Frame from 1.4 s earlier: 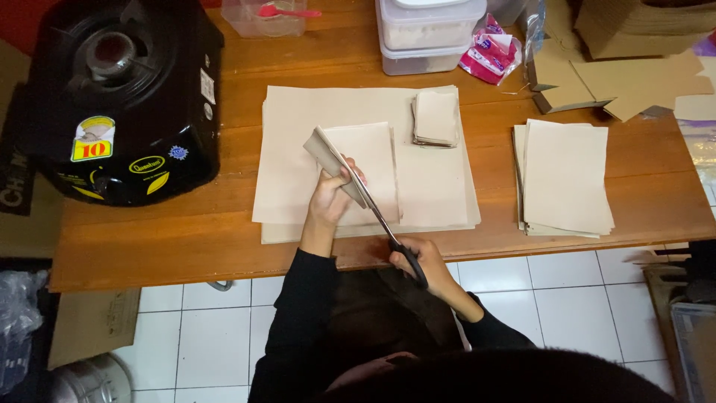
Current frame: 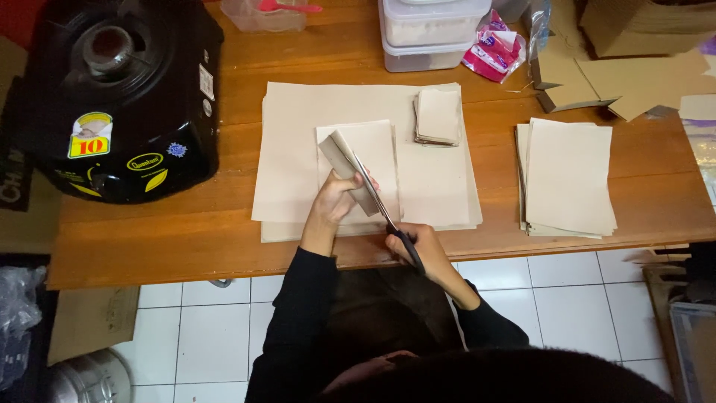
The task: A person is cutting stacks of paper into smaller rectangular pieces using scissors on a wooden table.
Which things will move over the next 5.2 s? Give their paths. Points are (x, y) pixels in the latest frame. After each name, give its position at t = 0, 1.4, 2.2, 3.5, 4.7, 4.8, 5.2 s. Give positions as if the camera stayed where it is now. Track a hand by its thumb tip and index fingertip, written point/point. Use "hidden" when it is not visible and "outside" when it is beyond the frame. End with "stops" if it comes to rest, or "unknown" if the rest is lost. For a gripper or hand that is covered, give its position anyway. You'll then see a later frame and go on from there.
black-handled scissors: (388, 222) (379, 201) (425, 174) (399, 170) (394, 225) (391, 222) (389, 219)
bundle of narrow brown paper strips: (348, 171) (353, 170) (350, 169) (332, 162) (335, 150) (334, 147) (332, 144)
left hand: (364, 174)/(366, 170) (372, 182)/(374, 175) (371, 170)/(361, 156) (347, 175)/(341, 165) (357, 168)/(343, 155) (356, 165)/(342, 153) (354, 160)/(342, 148)
right hand: (382, 237)/(396, 254) (371, 218)/(381, 243) (392, 197)/(409, 191) (381, 180)/(375, 193) (392, 246)/(397, 251) (391, 241)/(393, 249) (385, 241)/(397, 251)

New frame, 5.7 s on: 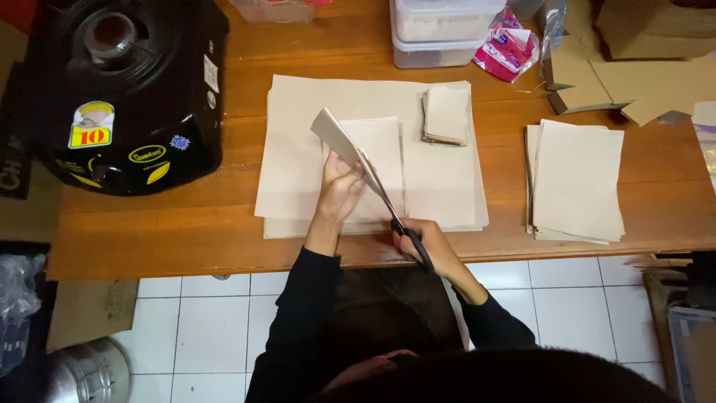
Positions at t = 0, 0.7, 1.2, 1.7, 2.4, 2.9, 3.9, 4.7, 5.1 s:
black-handled scissors: (395, 217) (396, 210) (397, 200) (397, 195) (396, 187) (396, 182) (395, 175) (447, 129) (449, 191)
bundle of narrow brown paper strips: (341, 146) (353, 156) (364, 161) (367, 161) (371, 164) (373, 166) (373, 162) (381, 172) (363, 161)
left hand: (362, 162)/(351, 145) (370, 167)/(359, 143) (378, 173)/(368, 153) (380, 174)/(373, 155) (387, 176)/(378, 154) (390, 178)/(381, 156) (387, 179)/(378, 152) (398, 188)/(381, 165) (374, 176)/(364, 147)
right hand: (387, 235)/(399, 247) (386, 227)/(400, 243) (389, 221)/(405, 235) (388, 213)/(405, 228) (383, 206)/(402, 224) (384, 194)/(398, 219) (393, 179)/(387, 205) (426, 148)/(427, 166) (467, 222)/(481, 191)

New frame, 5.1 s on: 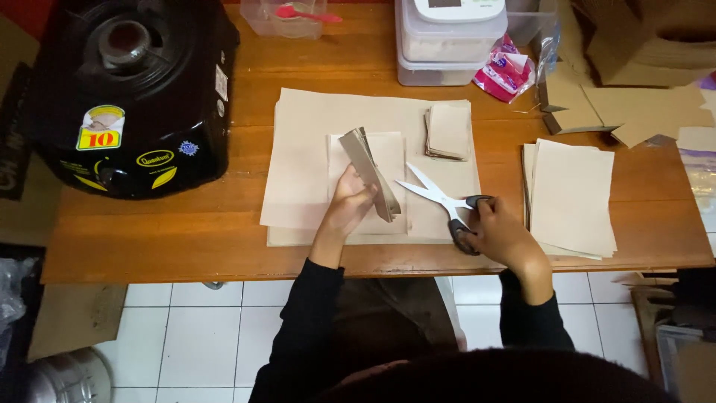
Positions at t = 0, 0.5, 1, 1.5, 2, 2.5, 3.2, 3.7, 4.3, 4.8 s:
bundle of narrow brown paper strips: (368, 172) (368, 161) (361, 165) (355, 160) (368, 161) (356, 161) (353, 158) (363, 159) stops
left hand: (379, 187)/(369, 158) (378, 172)/(363, 156) (363, 161)/(371, 148) (359, 171)/(359, 176) (375, 166)/(363, 163) (371, 167)/(354, 165) (369, 168)/(360, 157) (362, 161)/(345, 166) (370, 154)/(349, 162) (372, 161)/(357, 157)
right hand: (467, 235)/(480, 205) (403, 174)/(398, 167) (364, 184)/(363, 172) (367, 179)/(364, 173) (379, 167)/(398, 144) (384, 160)/(403, 132) (370, 174)/(363, 156) (380, 162)/(392, 144) (385, 156)/(397, 147) (378, 161)/(390, 154)

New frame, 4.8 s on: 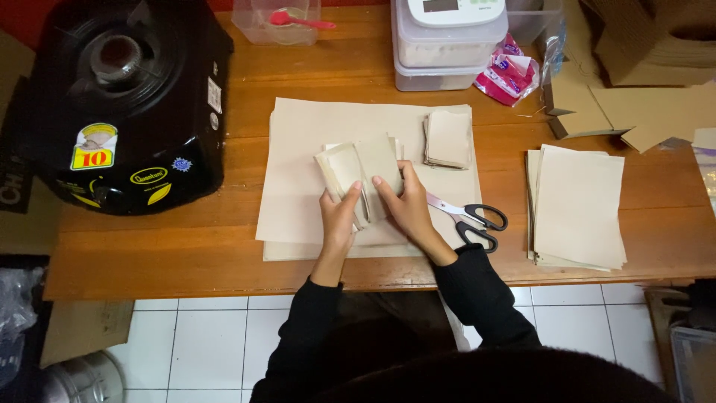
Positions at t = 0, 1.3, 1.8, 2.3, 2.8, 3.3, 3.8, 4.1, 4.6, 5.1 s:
bundle of narrow brown paper strips: (359, 176) (365, 175) (364, 173) (367, 172) (363, 174) (364, 172) (371, 172) (374, 172) (368, 182) (363, 184)
left hand: (367, 178)/(352, 173) (357, 180)/(353, 178) (357, 179)/(350, 180) (361, 172)/(347, 174) (358, 175)/(352, 168) (353, 177)/(341, 169) (336, 176)/(326, 177) (355, 183)/(350, 169) (354, 188)/(352, 164) (373, 184)/(358, 166)
right hand: (374, 177)/(386, 169) (388, 172)/(399, 165) (386, 171)/(396, 163) (384, 172)/(396, 163) (382, 175)/(394, 171) (387, 169)/(400, 167) (392, 173)/(404, 171) (388, 174)/(400, 172) (378, 180)/(383, 158) (366, 187)/(385, 153)

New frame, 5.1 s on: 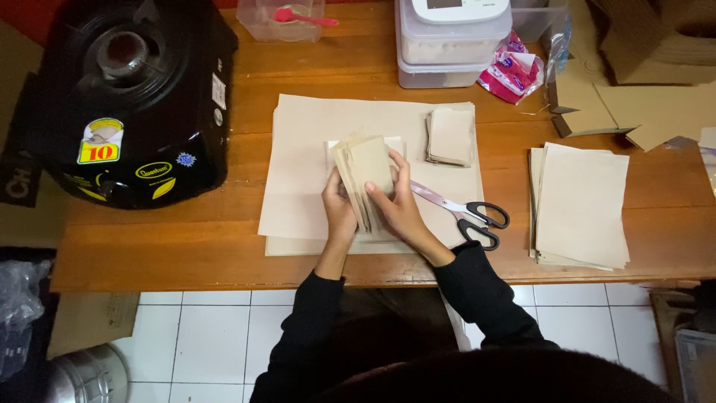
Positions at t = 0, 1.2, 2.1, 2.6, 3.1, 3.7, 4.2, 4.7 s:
bundle of narrow brown paper strips: (365, 179) (381, 190) (398, 122) (382, 120) stops
single brown paper strip: hidden hidden hidden hidden hidden hidden (383, 104) (358, 171)
left hand: (375, 179)/(360, 161) (369, 199)/(352, 164) (348, 181)/(348, 160) (344, 182)/(344, 165) (336, 181)/(334, 164) (341, 181)/(341, 165) (341, 182)/(342, 166) (339, 174)/(337, 175)
right hand: (368, 182)/(388, 149) (379, 192)/(397, 170) (402, 138)/(415, 109) (402, 121)/(384, 102) (410, 164)/(413, 147) (375, 131)/(378, 127) (396, 101)/(398, 100) (375, 164)/(373, 150)

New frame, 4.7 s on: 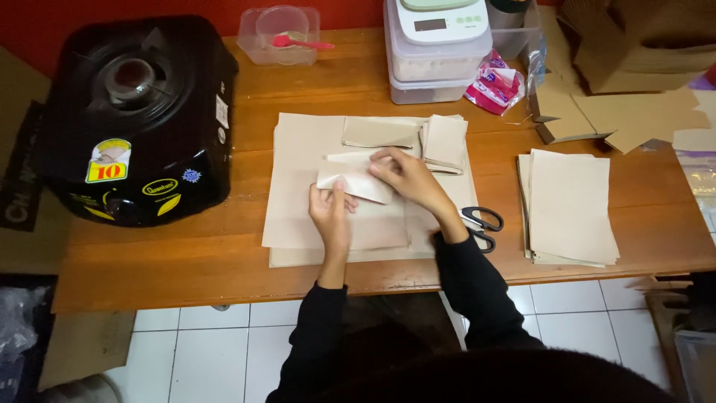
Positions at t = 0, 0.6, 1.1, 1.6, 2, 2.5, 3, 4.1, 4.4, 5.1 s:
black-handled scissors: (455, 215) (455, 215) (455, 219) (467, 214) (471, 219) stops
stack of medium brown paper sheets: (367, 203) (367, 203) (367, 203) (367, 203) (367, 203) (364, 198) (378, 197) (371, 176) (384, 149) (379, 179)
single brown paper strip: (356, 179) (373, 133) hidden hidden hidden hidden hidden hidden hidden hidden
left hand: (338, 183)/(335, 184) (344, 148)/(340, 137) (328, 228)/(312, 221) (335, 226)/(321, 214) (340, 214)/(315, 197) (340, 211)/(316, 194) (337, 206)/(339, 199) (341, 176)/(340, 162) (348, 179)/(331, 163) (329, 183)/(332, 171)
right hand: (371, 172)/(369, 159) (396, 129)/(397, 119) (419, 217)/(422, 201) (449, 211)/(455, 205) (390, 199)/(412, 197) (390, 205)/(400, 195) (402, 204)/(421, 178) (396, 179)/(398, 158) (403, 170)/(415, 152) (421, 186)/(429, 174)

